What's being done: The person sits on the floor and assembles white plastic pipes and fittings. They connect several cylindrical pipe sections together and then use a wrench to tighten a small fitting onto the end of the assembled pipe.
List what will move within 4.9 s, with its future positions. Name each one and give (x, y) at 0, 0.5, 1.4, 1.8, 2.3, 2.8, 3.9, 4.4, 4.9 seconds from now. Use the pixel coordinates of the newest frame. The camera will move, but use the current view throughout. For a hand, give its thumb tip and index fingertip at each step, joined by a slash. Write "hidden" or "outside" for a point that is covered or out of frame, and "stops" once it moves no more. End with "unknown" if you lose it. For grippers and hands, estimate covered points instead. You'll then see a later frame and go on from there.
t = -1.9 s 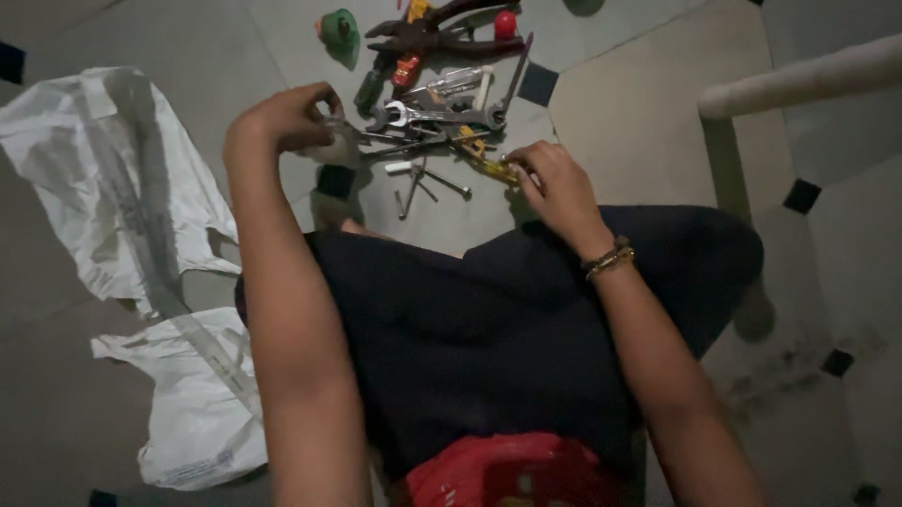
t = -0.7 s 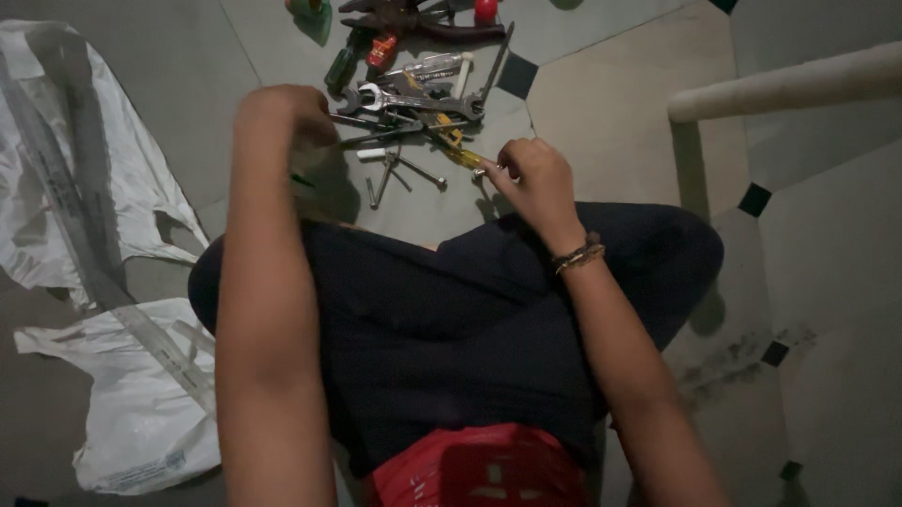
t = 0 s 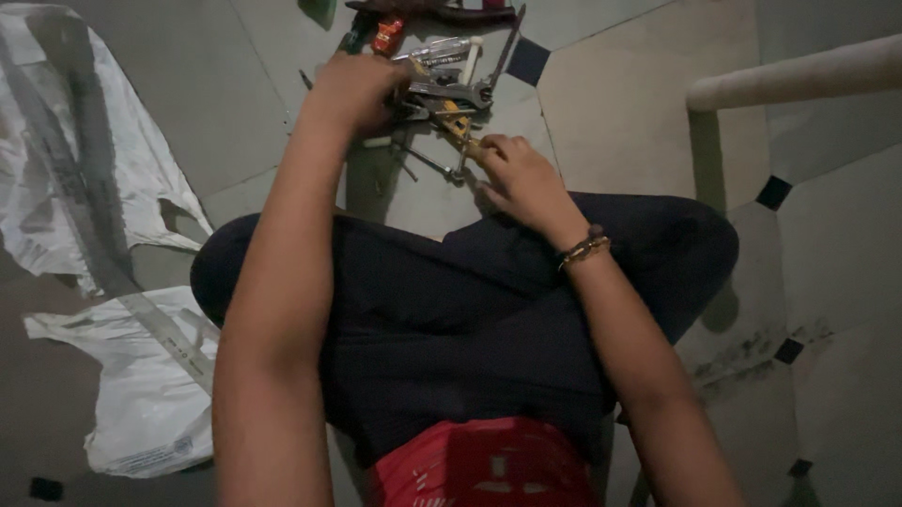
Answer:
long metal bolt with nut: (428, 162) (428, 162) (426, 149) (581, 127) (557, 99) (560, 135) (539, 121) stops
yellow-handled screwdriver: (471, 146) (480, 141) (438, 194) stops
thin steel rod: (437, 114) (443, 116) (430, 76) (436, 69) (504, 77) (504, 77) hidden hidden hidden
left hand: (387, 110)/(394, 93) (383, 108)/(385, 92) (379, 51)/(367, 56) (380, 72)/(374, 52) (453, 80)/(438, 55) (516, 120)/(518, 105) (497, 93)/(502, 80) stops
right hand: (481, 185)/(471, 148) (483, 177)/(483, 141) (444, 161)/(445, 146) (580, 147)/(590, 137) (556, 114)/(544, 117) (565, 135)/(542, 113) (531, 136)/(537, 124) (535, 130)/(525, 128) (567, 113)/(526, 117)

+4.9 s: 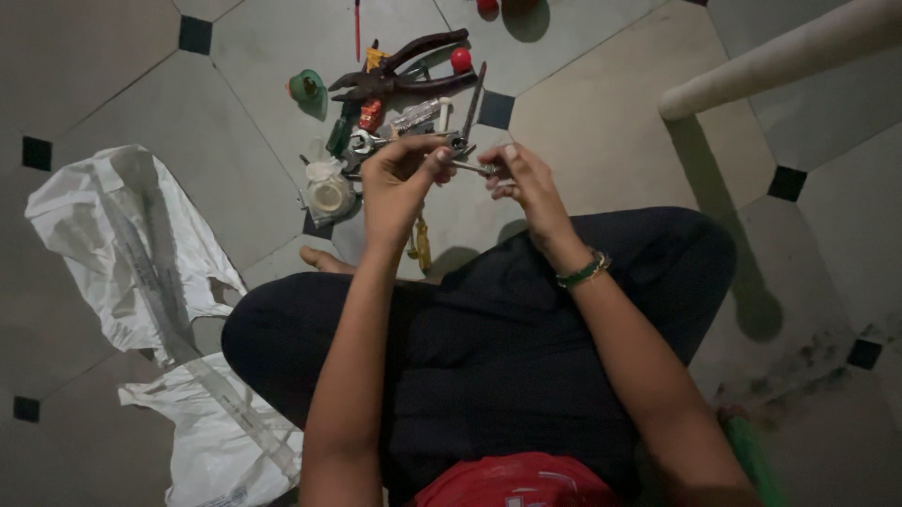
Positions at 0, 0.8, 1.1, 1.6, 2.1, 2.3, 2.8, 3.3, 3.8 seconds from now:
long metal bolt with nut: (469, 168) (469, 164) (470, 165) (470, 168) (472, 177) (471, 177) (474, 176) (485, 181) (472, 161)
left hand: (444, 152)/(445, 141) (444, 148)/(446, 138) (445, 149)/(446, 139) (447, 152)/(448, 142) (451, 156)/(453, 148) (449, 155)/(451, 145) (453, 157)/(455, 147) (471, 169)/(463, 158) (446, 150)/(429, 136)
right hand: (512, 151)/(486, 162) (482, 181)/(488, 159) (486, 178)/(488, 162) (489, 172)/(484, 171) (496, 162)/(475, 187) (496, 171)/(480, 164) (488, 184)/(488, 170) (503, 171)/(497, 175) (503, 169)/(497, 156)

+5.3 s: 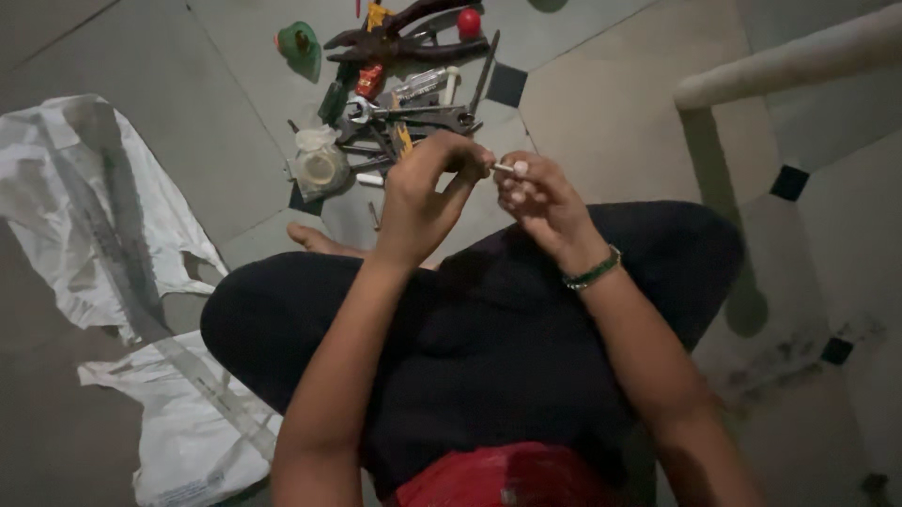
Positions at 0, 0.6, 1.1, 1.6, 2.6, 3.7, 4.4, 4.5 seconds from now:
long metal bolt with nut: (502, 168) (488, 171) (480, 168) (489, 174) (486, 156) stops
left hand: (481, 165)/(475, 150) (472, 159)/(465, 135) (461, 146)/(454, 129) (479, 159)/(468, 147) (471, 131)/(459, 119) (474, 140)/(466, 132) stops
right hand: (520, 167)/(507, 172) (512, 167)/(490, 165) (494, 180)/(500, 164) (510, 178)/(503, 176) (510, 169)/(505, 161) (493, 163)/(486, 169) (501, 168)/(494, 164) (504, 162)/(495, 166)

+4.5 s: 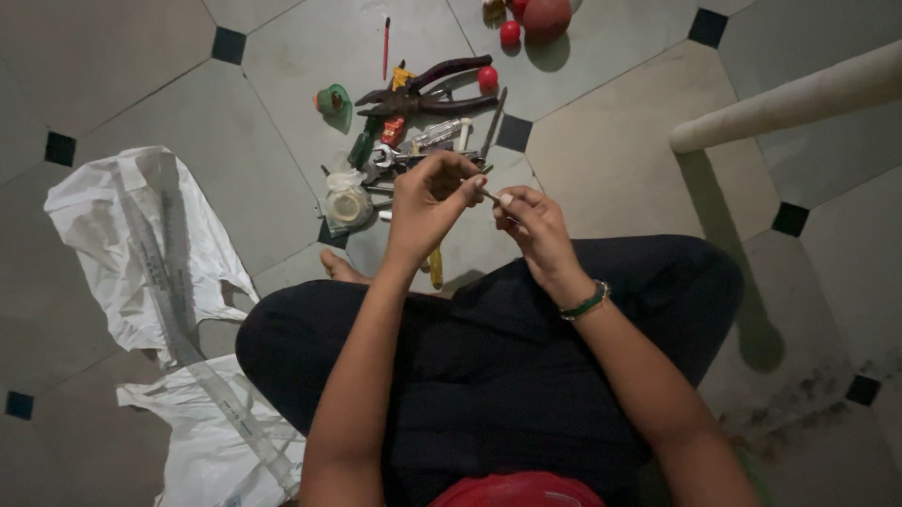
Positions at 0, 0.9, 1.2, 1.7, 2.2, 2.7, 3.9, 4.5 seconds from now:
right hand: (507, 199)/(499, 203) (516, 196)/(511, 189) (528, 183)/(517, 201) (513, 202)/(514, 194) (533, 193)/(510, 190) (519, 188)/(507, 208) (507, 203)/(513, 183) (538, 184)/(505, 196)

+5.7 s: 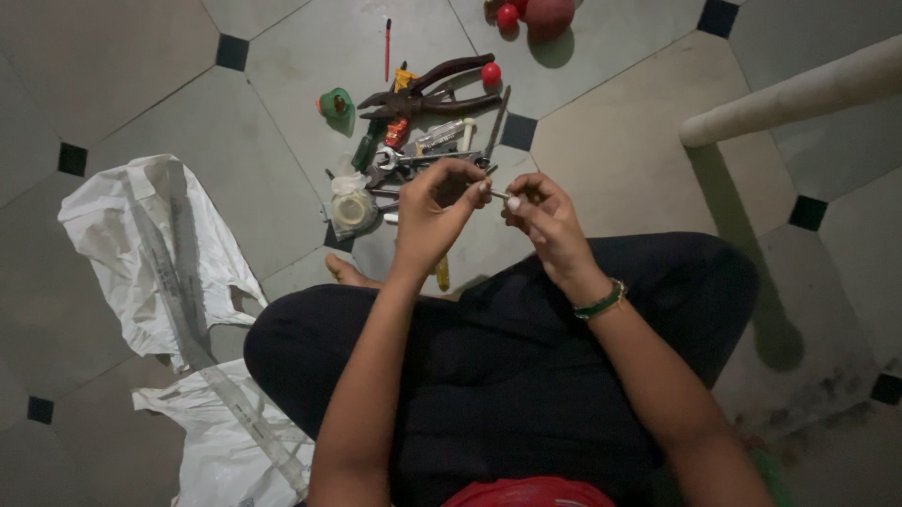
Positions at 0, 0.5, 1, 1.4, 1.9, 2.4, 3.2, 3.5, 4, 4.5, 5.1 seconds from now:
left hand: (485, 186)/(481, 178) (483, 186)/(480, 179) (484, 185)/(481, 177) (482, 183)/(478, 175) (484, 187)/(483, 177) (478, 183)/(473, 175) (479, 185)/(477, 175) (490, 203)/(496, 193) (488, 190)/(494, 178) (486, 189)/(494, 177) (496, 198)/(500, 187)
right hand: (513, 202)/(513, 189) (510, 208)/(511, 195) (519, 193)/(510, 182) (509, 195)/(501, 194) (531, 185)/(497, 200) (509, 197)/(503, 195) (512, 195)/(505, 187) (527, 193)/(516, 202) (555, 174)/(511, 197) (522, 196)/(512, 190) (528, 188)/(509, 203)

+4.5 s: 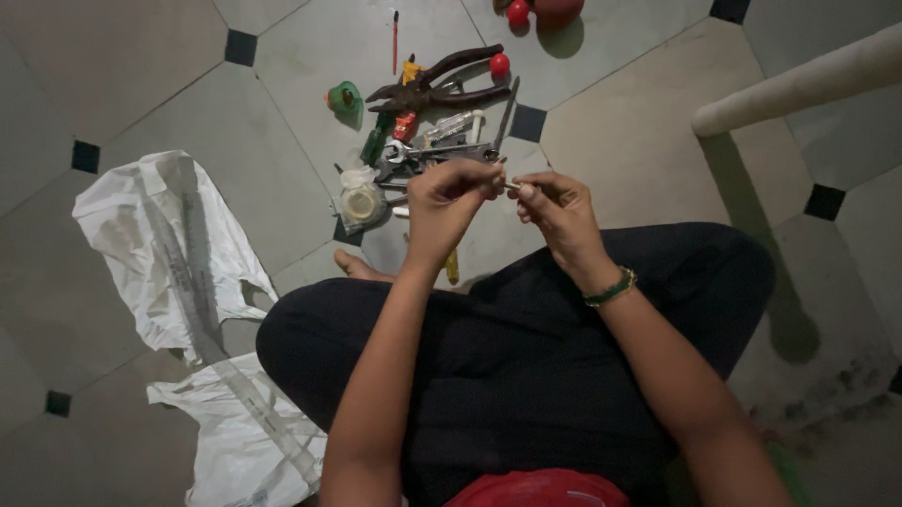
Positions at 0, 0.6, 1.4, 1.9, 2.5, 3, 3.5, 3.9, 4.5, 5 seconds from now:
right hand: (526, 189)/(516, 183) (533, 180)/(514, 197) (519, 195)/(513, 197) (529, 186)/(510, 194) (516, 195)/(507, 191) (531, 186)/(516, 172) (513, 194)/(514, 181) (527, 190)/(515, 196) (508, 193)/(510, 181) (528, 180)/(512, 218)

